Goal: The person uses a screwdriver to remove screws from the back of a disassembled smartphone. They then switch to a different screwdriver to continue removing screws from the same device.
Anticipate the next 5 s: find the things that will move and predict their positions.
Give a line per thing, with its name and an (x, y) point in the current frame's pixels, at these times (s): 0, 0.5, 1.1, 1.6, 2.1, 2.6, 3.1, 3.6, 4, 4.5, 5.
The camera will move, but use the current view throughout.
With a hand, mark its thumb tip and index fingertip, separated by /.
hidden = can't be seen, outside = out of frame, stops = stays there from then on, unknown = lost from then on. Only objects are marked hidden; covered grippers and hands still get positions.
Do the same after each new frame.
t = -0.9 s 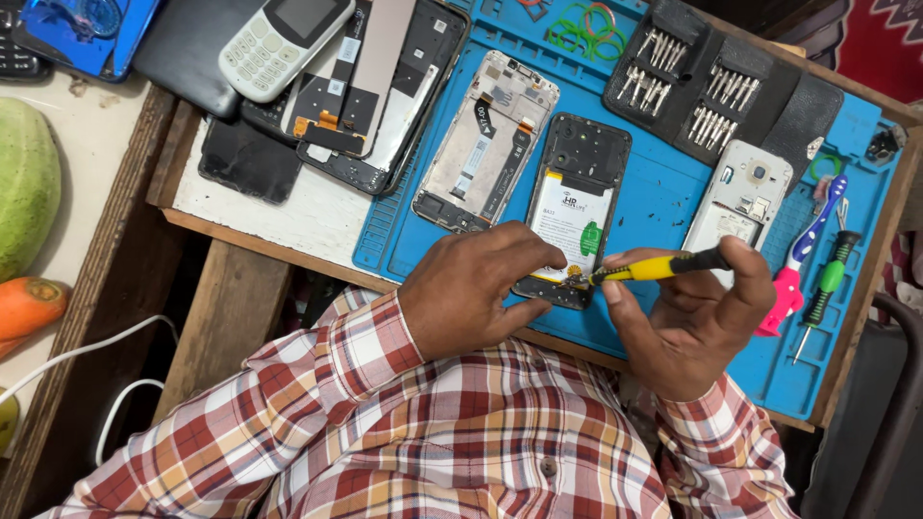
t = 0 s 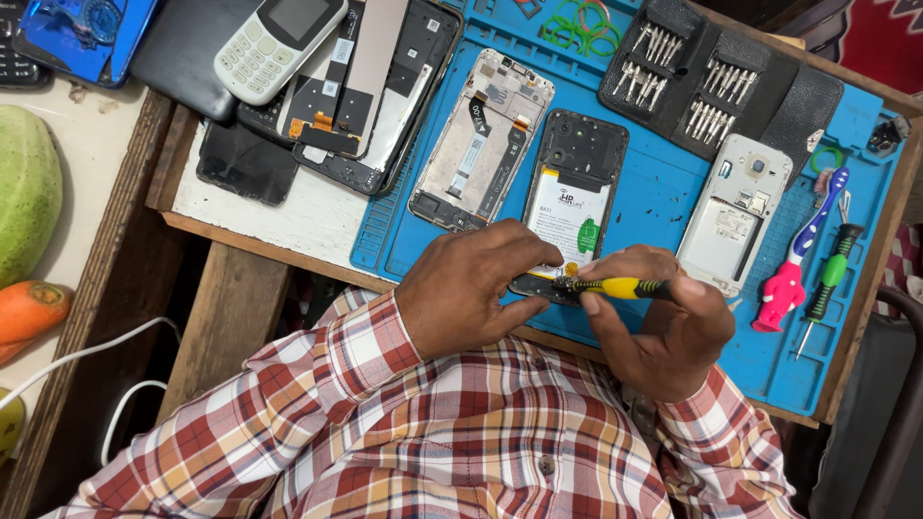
yellow and black screwdriver: (623, 288) (624, 276) (621, 278) (630, 268) (621, 272) (622, 276) (630, 268) (632, 265) (624, 280) (626, 272) (624, 272)
right hand: (585, 297)/(678, 272) (583, 293)/(677, 258) (580, 293)/(664, 257) (575, 288)/(675, 241) (579, 291)/(676, 241) (585, 295)/(679, 243) (579, 289)/(685, 238) (581, 284)/(689, 232) (575, 293)/(679, 256) (578, 291)/(678, 246) (583, 293)/(677, 245)

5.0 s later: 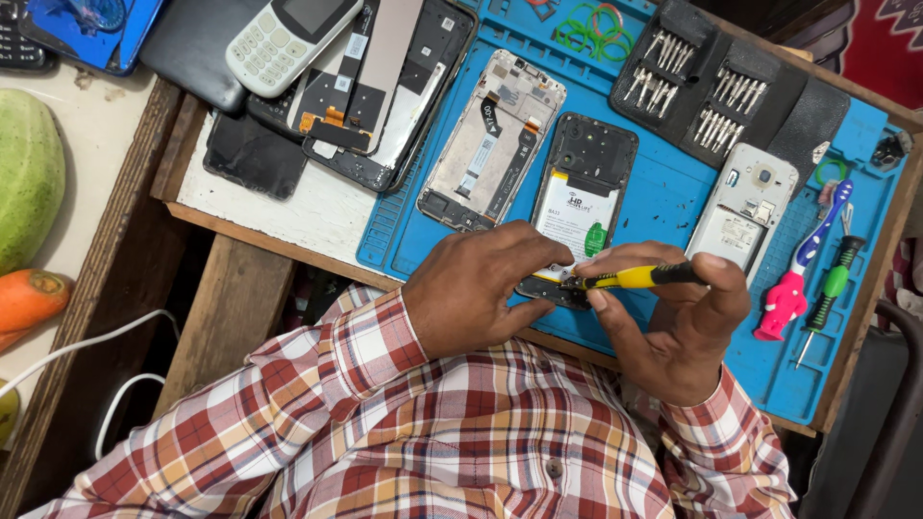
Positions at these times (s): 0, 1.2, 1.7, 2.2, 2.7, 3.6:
yellow and black screwdriver: (636, 277) (638, 274) (638, 278) (634, 280) (638, 285) (618, 305)
left hand: (550, 313)/(566, 260) (552, 314)/(564, 262) (551, 313)/(565, 262) (551, 314)/(565, 262) (570, 330)/(577, 270) (601, 325)/(616, 291)
right hand: (592, 296)/(693, 252) (587, 293)/(697, 243) (590, 296)/(696, 248) (590, 297)/(695, 252) (592, 310)/(696, 262) (613, 346)/(677, 299)

